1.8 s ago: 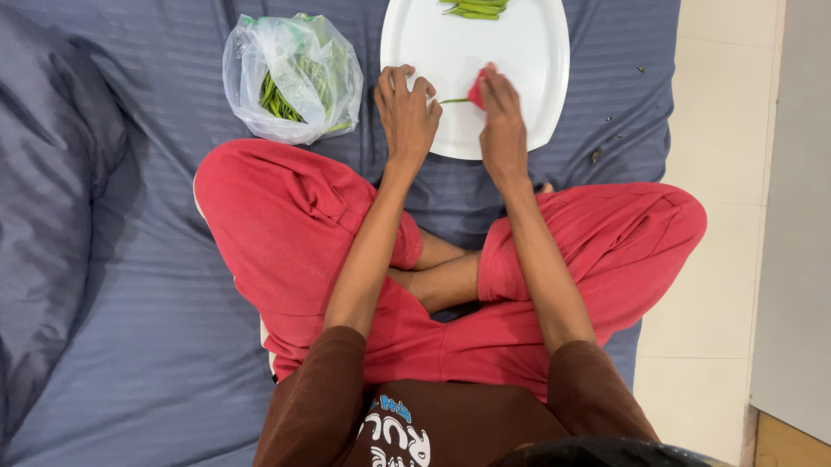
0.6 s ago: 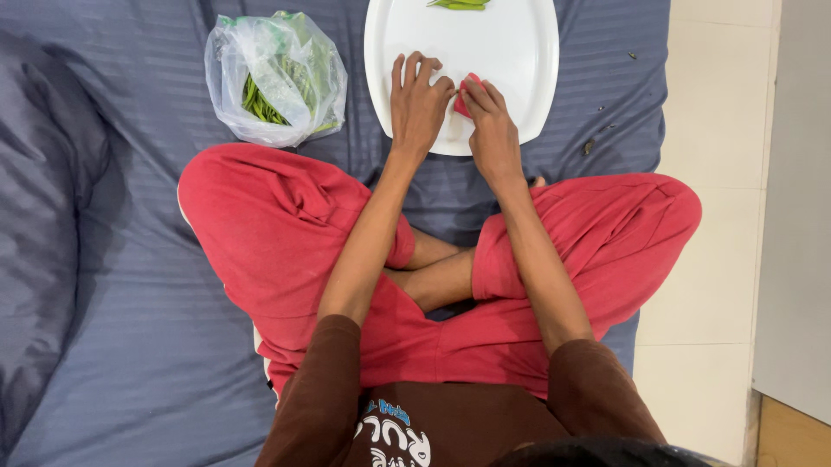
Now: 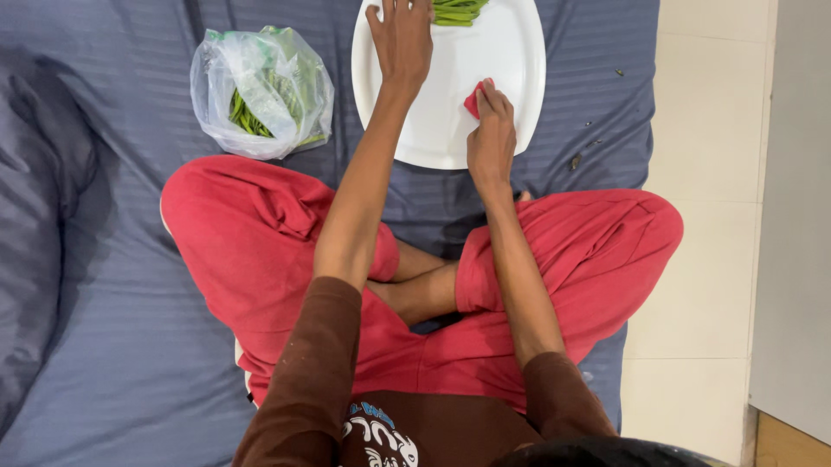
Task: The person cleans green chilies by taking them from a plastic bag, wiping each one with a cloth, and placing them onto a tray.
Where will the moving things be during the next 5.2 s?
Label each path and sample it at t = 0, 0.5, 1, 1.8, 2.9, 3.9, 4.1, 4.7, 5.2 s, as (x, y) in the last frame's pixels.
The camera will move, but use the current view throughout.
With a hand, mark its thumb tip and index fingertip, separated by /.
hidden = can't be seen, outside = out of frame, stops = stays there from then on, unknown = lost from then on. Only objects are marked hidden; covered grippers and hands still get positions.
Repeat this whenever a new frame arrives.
red cloth: (476, 101) (477, 98) (476, 97) (474, 98) (488, 91) (469, 97) (420, 108) (464, 91) (422, 108)
long green chili: hidden hidden hidden hidden (439, 121) (434, 98) (435, 91) (440, 99) (443, 99)
left hand: (422, 12)/(424, 7) (338, 16)/(343, 9) (258, 107)/(263, 77) (247, 100)/(235, 90) (416, 119)/(414, 102) (401, 109)/(397, 115) (400, 114)/(401, 113) (411, 114)/(407, 112) (403, 112)/(405, 108)
right hand: (488, 121)/(482, 88) (485, 122)/(483, 85) (478, 124)/(478, 88) (474, 123)/(476, 88) (494, 112)/(494, 78) (483, 126)/(472, 83) (442, 132)/(421, 96) (482, 116)/(470, 72) (446, 140)/(416, 101)

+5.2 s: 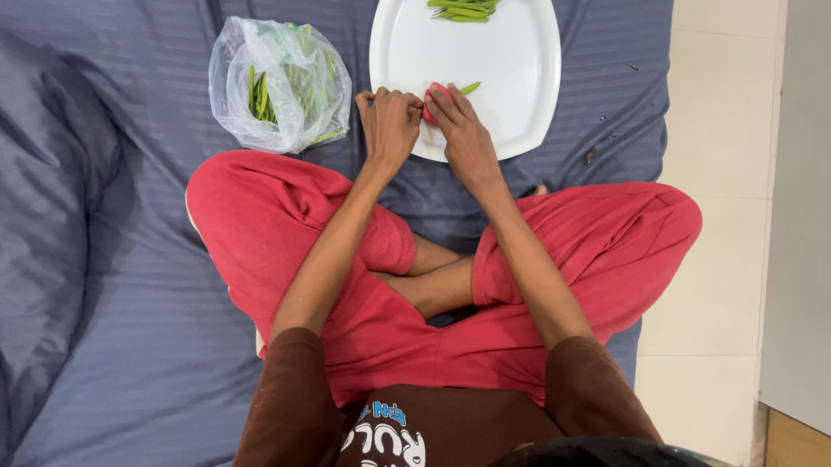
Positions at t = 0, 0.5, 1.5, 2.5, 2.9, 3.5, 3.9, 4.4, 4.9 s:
red cloth: (435, 104) (468, 86) (474, 88) (468, 95) (448, 106) (444, 95) (451, 102) (452, 95) (450, 103)
right hand: (458, 135)/(429, 97) (487, 111)/(473, 70) (492, 113)/(479, 70) (489, 124)/(475, 79) (466, 136)/(440, 102) (465, 123)/(443, 84) (471, 132)/(447, 98) (474, 123)/(452, 86) (470, 131)/(445, 108)

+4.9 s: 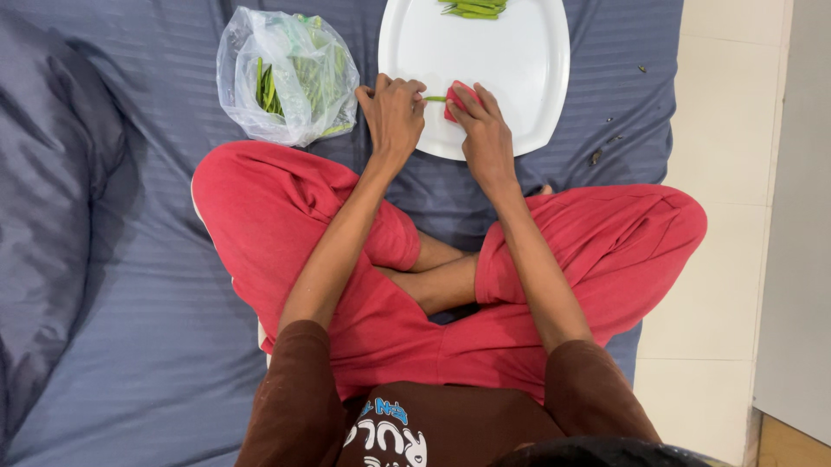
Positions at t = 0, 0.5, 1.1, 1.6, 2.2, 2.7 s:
red cloth: (458, 101) (486, 88) (469, 98) (441, 101) (493, 90) (459, 97)
right hand: (478, 130)/(452, 105) (502, 117)/(491, 76) (488, 127)/(469, 96) (465, 125)/(443, 94) (505, 120)/(496, 79) (478, 129)/(462, 92)

